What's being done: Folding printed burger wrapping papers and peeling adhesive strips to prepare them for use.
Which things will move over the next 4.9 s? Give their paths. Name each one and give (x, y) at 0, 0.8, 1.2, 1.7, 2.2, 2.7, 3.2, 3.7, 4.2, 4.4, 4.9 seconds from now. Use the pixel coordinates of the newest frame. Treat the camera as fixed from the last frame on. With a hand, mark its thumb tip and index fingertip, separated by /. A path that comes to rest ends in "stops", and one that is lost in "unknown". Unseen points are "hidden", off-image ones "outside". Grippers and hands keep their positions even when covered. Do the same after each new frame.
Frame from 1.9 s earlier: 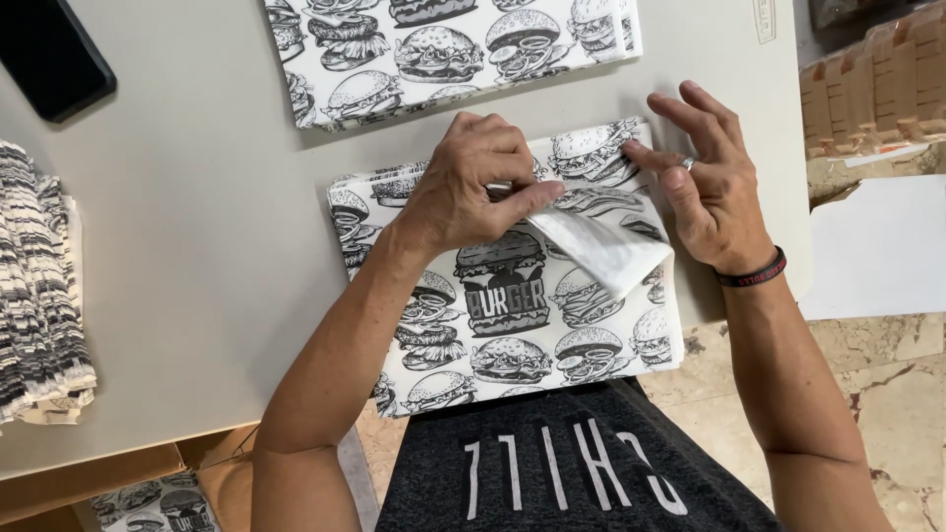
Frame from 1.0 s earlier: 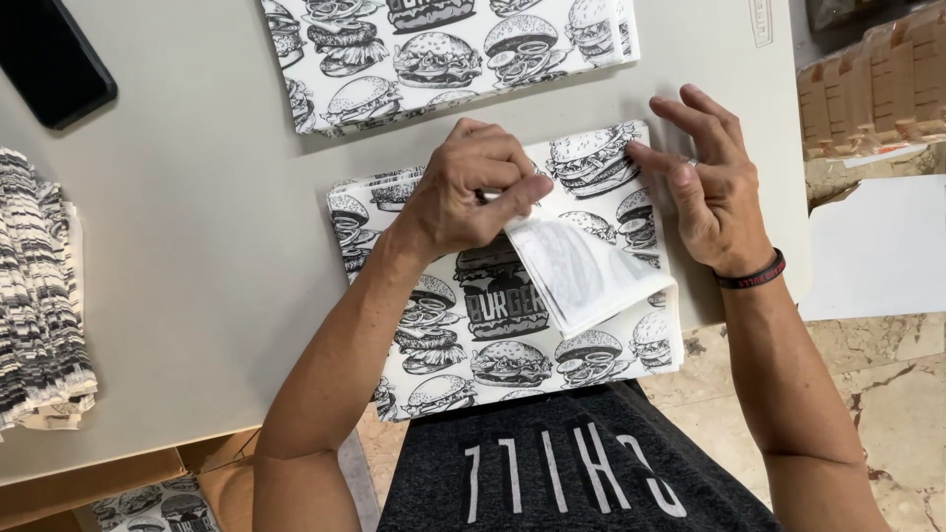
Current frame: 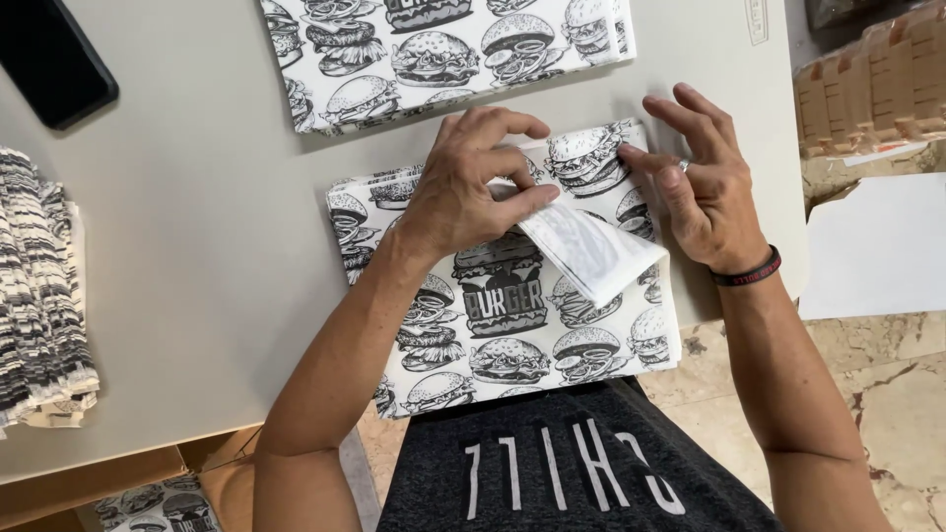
left hand: (552, 197)/(526, 197) (548, 185)/(547, 151) (550, 184)/(552, 149) (556, 193)/(568, 168) (566, 210)/(556, 209) (571, 217)/(574, 194) (548, 201)/(526, 218) (554, 213)/(525, 203) (555, 230)/(537, 216) (559, 214)/(529, 210) (556, 214)/(550, 169)
right hand: (665, 172)/(622, 153) (633, 179)/(655, 196) (623, 186)/(647, 202) (607, 208)/(656, 219) (621, 233)/(636, 208) (628, 208)/(642, 218) (678, 200)/(630, 166) (648, 198)/(605, 164) (678, 170)/(629, 149) (661, 180)/(620, 153) (698, 171)/(643, 138)

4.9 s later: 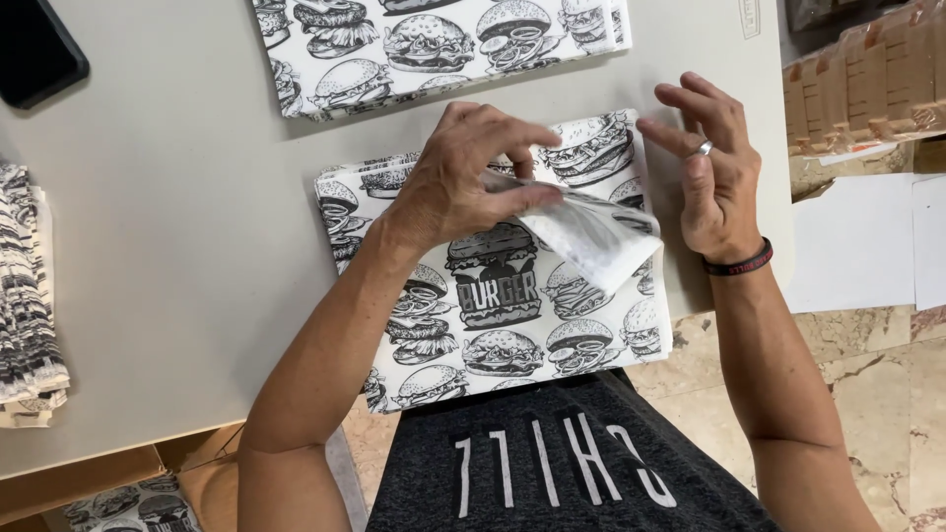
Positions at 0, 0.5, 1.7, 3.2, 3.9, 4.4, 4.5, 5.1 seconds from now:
left hand: (554, 204)/(549, 158) (552, 195)/(526, 192) (553, 196)/(537, 161) (549, 182)/(533, 173) (549, 178)/(553, 137) (552, 177)/(569, 153) (559, 179)/(570, 160) (585, 209)/(565, 186)
right hand: (698, 160)/(642, 127) (657, 169)/(614, 145) (687, 159)/(634, 132) (657, 173)/(631, 130) (629, 162)/(649, 174) (615, 180)/(646, 190) (609, 188)/(645, 196) (601, 202)/(637, 204)

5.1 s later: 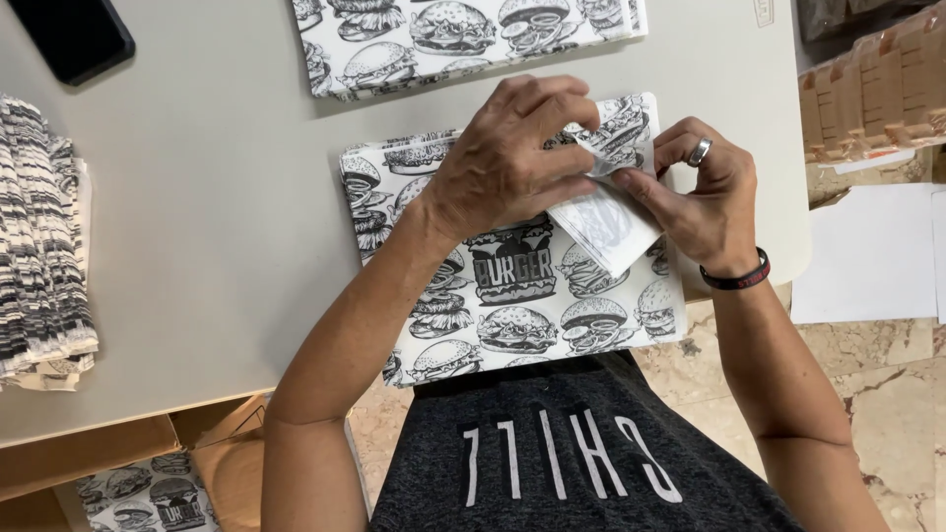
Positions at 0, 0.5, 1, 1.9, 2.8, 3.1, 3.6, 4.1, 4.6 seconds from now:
left hand: (599, 185)/(580, 160) (602, 175)/(581, 170) (601, 159)/(618, 147) (577, 162)/(601, 135) (556, 141)/(559, 166) (569, 174)/(545, 176) (566, 171)/(541, 168) (567, 166)/(545, 174) (572, 173)/(557, 152)
right hand: (615, 177)/(650, 179) (621, 184)/(632, 157) (651, 175)/(633, 161) (627, 184)/(639, 174) (690, 217)/(680, 149) (668, 153)/(639, 115) (667, 157)/(621, 129) (688, 137)/(642, 113) (686, 147)/(636, 119)

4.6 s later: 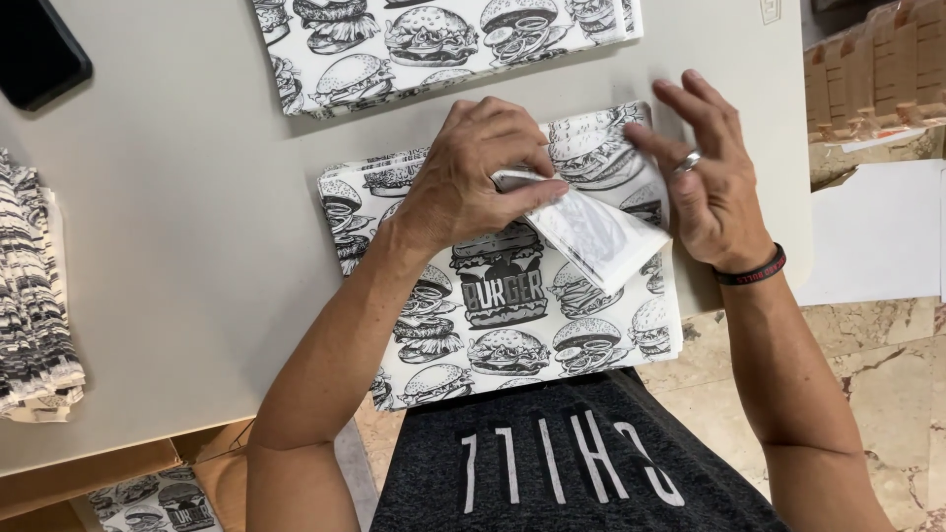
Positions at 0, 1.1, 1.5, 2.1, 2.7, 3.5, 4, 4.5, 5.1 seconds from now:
left hand: (563, 196)/(547, 174) (562, 202)/(551, 176) (560, 192)/(530, 189) (563, 194)/(550, 154) (559, 189)/(538, 178) (561, 179)/(530, 190) (559, 184)/(531, 184) (565, 189)/(528, 189) (567, 189)/(544, 170)
right hand: (683, 175)/(630, 137) (703, 161)/(641, 134) (673, 169)/(627, 137) (707, 159)/(644, 132) (681, 180)/(625, 141) (669, 167)/(624, 131) (670, 178)/(624, 134) (669, 160)/(623, 129) (691, 172)/(640, 119)

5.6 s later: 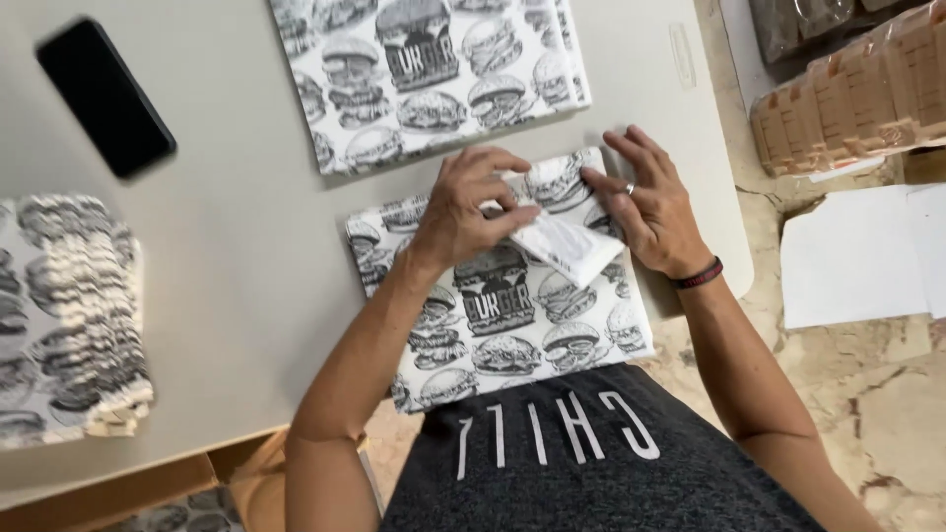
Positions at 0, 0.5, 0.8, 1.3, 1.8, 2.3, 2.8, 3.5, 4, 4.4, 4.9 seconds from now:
left hand: (537, 211)/(508, 212) (534, 209)/(511, 214) (534, 209)/(511, 212) (530, 217)/(529, 204) (532, 217)/(532, 213) (522, 206)/(519, 216) (536, 213)/(514, 209) (531, 208)/(507, 218) (537, 215)/(525, 195) (536, 207)/(509, 216) (534, 212)/(520, 197)
right hand: (616, 196)/(586, 169) (637, 188)/(594, 156) (628, 190)/(589, 165) (626, 189)/(586, 167) (629, 189)/(588, 167) (628, 190)/(590, 167) (618, 194)/(587, 170) (623, 190)/(592, 164) (633, 192)/(597, 158) (621, 190)/(590, 166) (629, 195)/(593, 155)

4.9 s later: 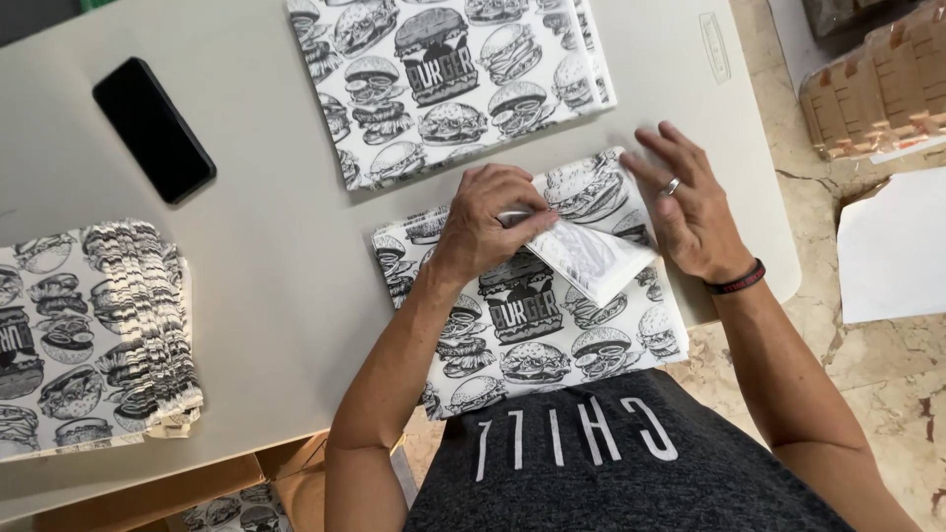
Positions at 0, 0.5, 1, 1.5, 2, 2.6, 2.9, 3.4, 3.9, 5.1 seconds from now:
left hand: (557, 224)/(542, 209) (560, 221)/(530, 226) (557, 220)/(535, 221) (559, 218)/(532, 222) (554, 212)/(524, 227) (554, 214)/(525, 224) (555, 215)/(526, 224) (554, 212)/(543, 213) (553, 224)/(559, 213) (556, 248)/(557, 234)
right hand: (655, 206)/(617, 165) (646, 205)/(611, 177) (666, 197)/(621, 171) (643, 209)/(608, 183) (657, 197)/(616, 172) (647, 202)/(614, 175) (641, 211)/(607, 182) (661, 207)/(619, 166) (662, 206)/(617, 175) (655, 204)/(614, 177)

